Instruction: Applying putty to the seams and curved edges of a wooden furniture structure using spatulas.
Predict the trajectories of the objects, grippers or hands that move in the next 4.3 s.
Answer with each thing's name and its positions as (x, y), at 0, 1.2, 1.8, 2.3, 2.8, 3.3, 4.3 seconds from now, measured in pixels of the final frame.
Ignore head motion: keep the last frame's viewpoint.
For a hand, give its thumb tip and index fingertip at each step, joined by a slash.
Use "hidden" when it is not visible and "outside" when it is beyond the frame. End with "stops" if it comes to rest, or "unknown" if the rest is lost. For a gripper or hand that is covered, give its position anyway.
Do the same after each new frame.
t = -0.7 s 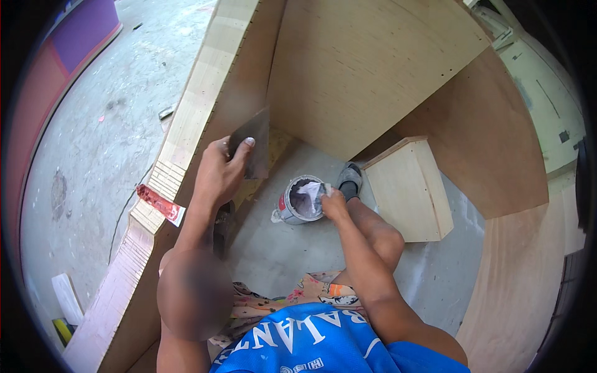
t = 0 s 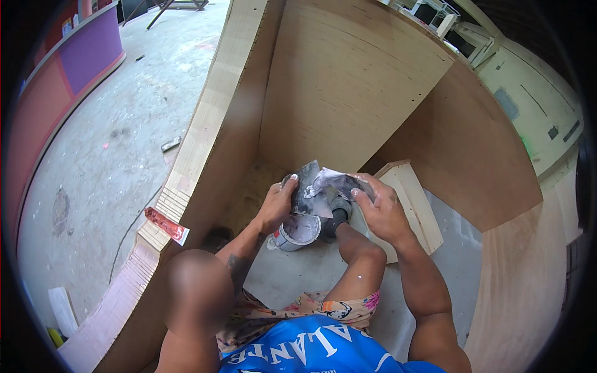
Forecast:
wide square metal scraper: (310, 191) (304, 167) (301, 162) (299, 152) (289, 146) (301, 156) (300, 158)
small dark putty spatula: (347, 185) (339, 168) (334, 170) (334, 160) (370, 154) (371, 158) (353, 182)
left hand: (295, 176)/(306, 191) (281, 159)/(300, 163) (281, 152)/(300, 153) (275, 148)/(294, 145) (261, 142)/(282, 142) (271, 147)/(293, 146) (273, 148)/(292, 149)
right hand: (357, 191)/(352, 179) (342, 185)/(345, 167) (335, 185)/(336, 161) (335, 176)/(334, 150) (375, 164)/(374, 152) (375, 173)/(385, 161) (355, 197)/(360, 181)

